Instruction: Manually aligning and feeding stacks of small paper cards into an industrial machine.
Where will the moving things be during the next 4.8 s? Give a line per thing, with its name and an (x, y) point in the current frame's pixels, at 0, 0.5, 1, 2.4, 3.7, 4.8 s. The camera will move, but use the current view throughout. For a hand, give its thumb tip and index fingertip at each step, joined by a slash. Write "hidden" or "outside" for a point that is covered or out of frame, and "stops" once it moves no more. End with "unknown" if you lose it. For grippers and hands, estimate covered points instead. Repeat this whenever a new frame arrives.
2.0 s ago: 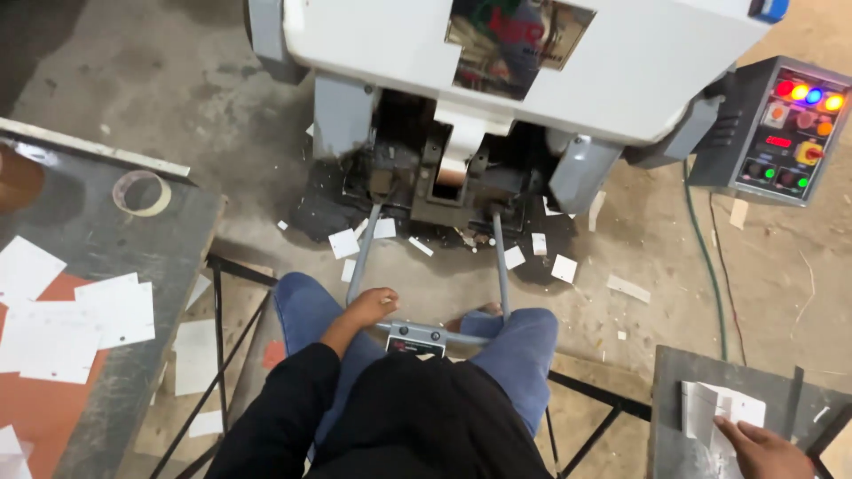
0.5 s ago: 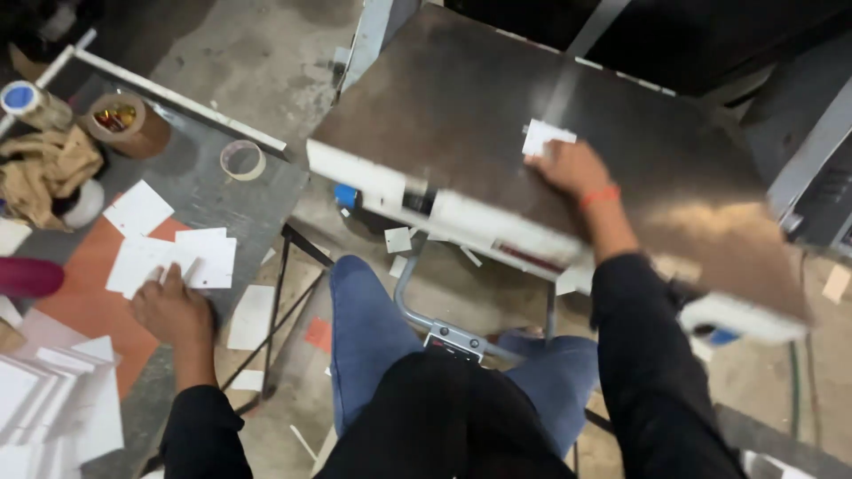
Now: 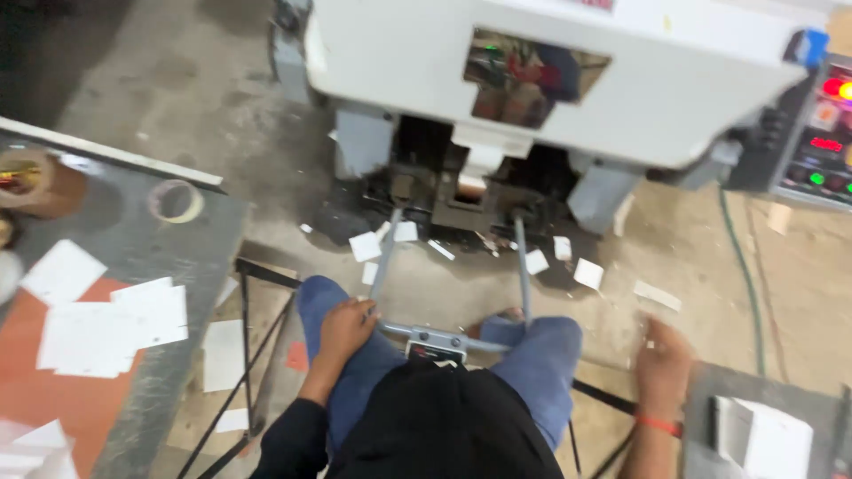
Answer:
small white paper card: hidden (759, 432) (839, 430) hidden (506, 99) (122, 341)
left hand: (372, 310)/(367, 299) (408, 321)/(405, 315) (426, 294)/(413, 292) (240, 331)/(231, 321) (492, 249)/(496, 245) (152, 357)/(131, 358)
right hand: (649, 331)/(644, 321) (747, 446)/(751, 440) (797, 425)/(793, 419) (532, 201)/(531, 195) (782, 370)/(781, 360) (500, 134)/(504, 120)

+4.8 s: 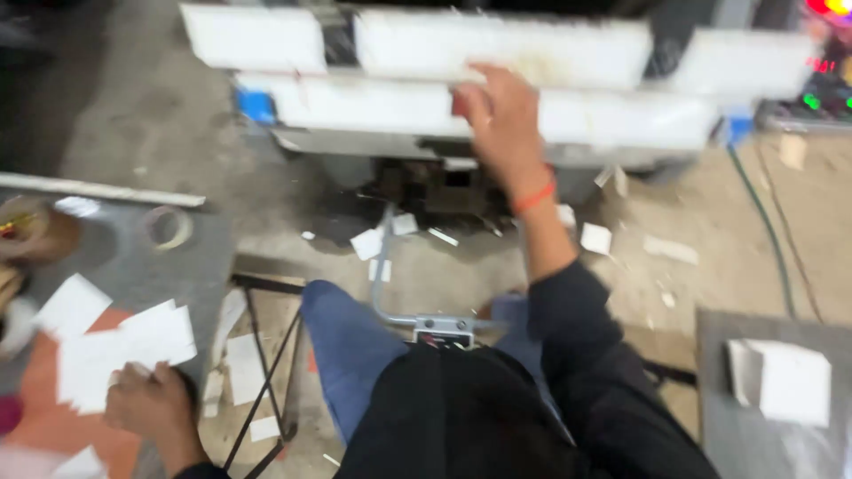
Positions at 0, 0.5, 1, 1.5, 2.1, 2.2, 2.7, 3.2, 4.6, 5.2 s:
small white paper card: hidden hidden hidden (470, 87) (285, 295) (167, 330) (170, 334) hidden hidden hidden
small white paper card: hidden (775, 349) (790, 356) (734, 234) (449, 153) (455, 136) hidden hidden (359, 284) (169, 333)
small white paper card: hidden hidden hidden hidden hidden hidden hidden (779, 344) (450, 169) hidden
left hand: (172, 362)/(153, 366) (413, 302)/(414, 287) (402, 286)/(402, 280) (484, 210)/(473, 206) (285, 320)/(285, 308) (193, 350)/(187, 336) (275, 317)/(266, 313) (412, 298)/(409, 287) (360, 313)/(366, 290) (200, 349)/(193, 348)
right hand: (467, 101)/(470, 86) (749, 334)/(766, 336) (770, 372)/(771, 379) (739, 276)/(738, 255) (462, 175)/(449, 161) (455, 155)/(457, 142) (484, 214)/(481, 210) (743, 346)/(777, 357) (462, 195)/(449, 177) (482, 146)/(481, 137)

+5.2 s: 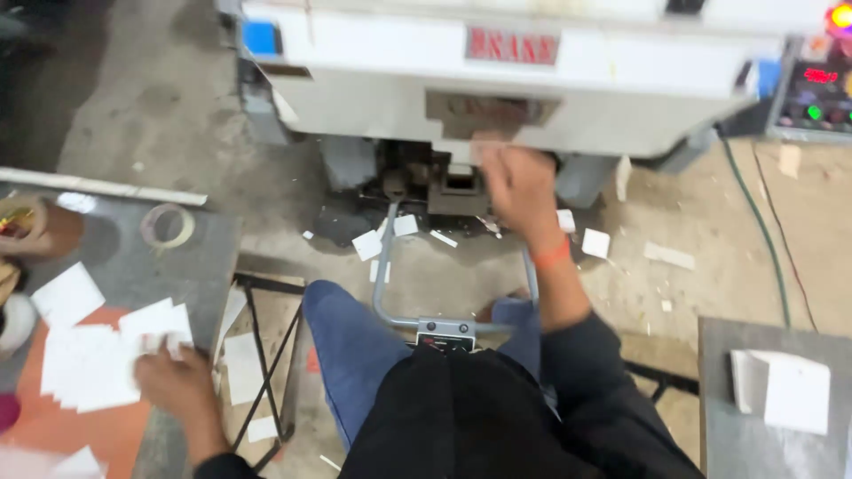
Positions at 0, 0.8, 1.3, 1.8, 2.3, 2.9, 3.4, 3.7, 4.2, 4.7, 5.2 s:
small white paper card: hidden hidden (498, 47) (444, 240) (116, 364) hidden hidden hidden hidden hidden hidden
small white paper card: hidden (806, 400) (843, 353) (458, 191) (460, 89) hidden hidden hidden (463, 172) (152, 315) (158, 322)
small white paper card: hidden hidden hidden hidden hidden hidden (782, 377) (795, 387) (502, 186) (468, 129) hidden
left hand: (190, 350)/(183, 349) (425, 298)/(422, 302) (465, 268)/(467, 265) (454, 301)/(453, 255) (148, 381)/(133, 371) (400, 301)/(399, 293) (401, 287)/(401, 282) (434, 285)/(426, 281) (487, 240)/(472, 204) (178, 337)/(176, 317) (229, 328)/(223, 319)
right hand: (481, 162)/(481, 154) (784, 430)/(797, 423) (818, 380)/(818, 370) (470, 219)/(457, 197) (455, 119)/(466, 95) (679, 298)/(681, 285) (772, 387)/(784, 393) (815, 415)/(816, 402) (517, 218)/(509, 196) (461, 148)/(467, 133) (577, 184)/(578, 178)

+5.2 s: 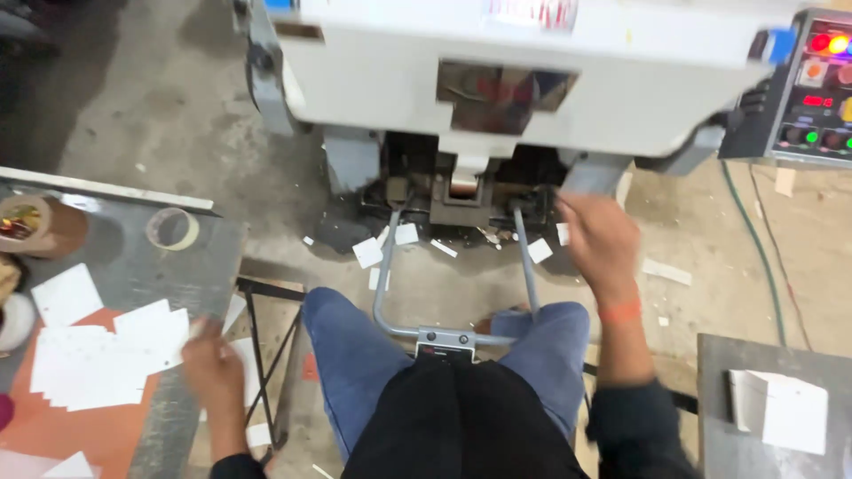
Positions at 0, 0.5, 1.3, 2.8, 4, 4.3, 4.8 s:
small white paper card: hidden (767, 401) (708, 240) hidden (466, 167) (411, 286) (139, 378)
small white paper card: hidden hidden hidden (796, 403) (606, 208) (463, 197) (474, 84)
left hand: (224, 345)/(219, 335) (406, 315)/(404, 307) (493, 218)/(490, 213) (379, 300)/(376, 288) (486, 200)/(480, 168) (407, 312)/(417, 281) (167, 392)/(142, 387)
right hand: (570, 206)/(572, 200) (740, 415)/(772, 431) (717, 288)/(716, 266) (733, 348)/(740, 343) (623, 253)/(623, 221) (476, 221)/(463, 202) (470, 93)/(477, 77)

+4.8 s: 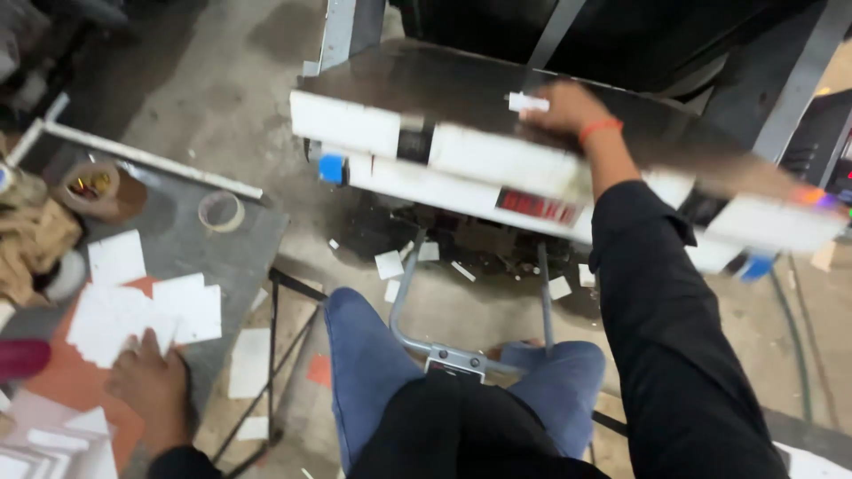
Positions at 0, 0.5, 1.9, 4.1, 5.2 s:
small white paper card: (527, 102) hidden (500, 245) hidden hidden
small white paper card: hidden hidden (523, 224) (569, 99) (158, 320)
left hand: (173, 346)/(151, 337) (394, 292)/(391, 283) (504, 306)/(506, 249) (523, 254)/(506, 253) (181, 337)/(162, 330)
right hand: (523, 110)/(532, 96) (596, 329)/(595, 320) (538, 254)/(528, 230) unknown

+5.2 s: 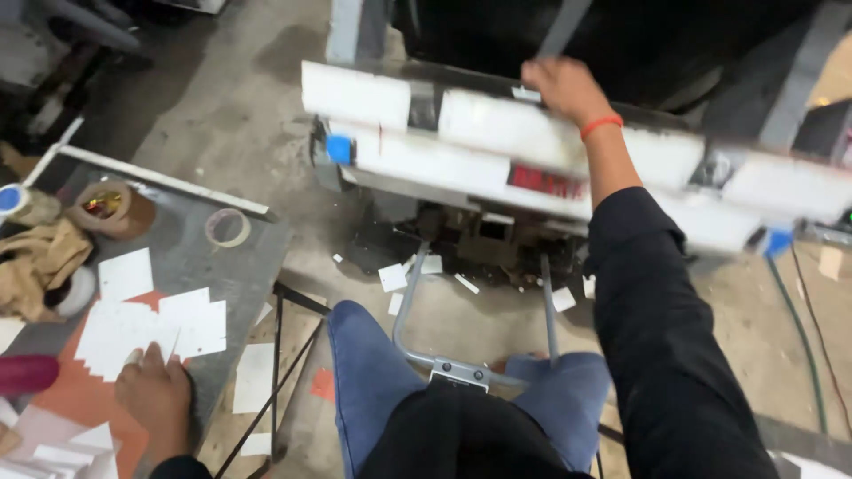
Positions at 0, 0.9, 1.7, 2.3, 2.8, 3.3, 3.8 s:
small white paper card: (527, 93) hidden (503, 217) (503, 217) (326, 271) (172, 277) (145, 289)
small white paper card: hidden (783, 468) (786, 465) (799, 393) (505, 225) (496, 211) (475, 209)
left hand: (175, 356)/(155, 350) (412, 325)/(412, 316) (428, 338)/(418, 334) (520, 299)/(526, 298) (322, 303)/(325, 278) (197, 308)/(143, 300) (191, 301)/(147, 296)
right hand: (526, 78)/(532, 80) (767, 471)/outside outside (802, 441)/(797, 416) (515, 252)/(508, 234) (501, 238)/(494, 223) (483, 233)/(477, 223)

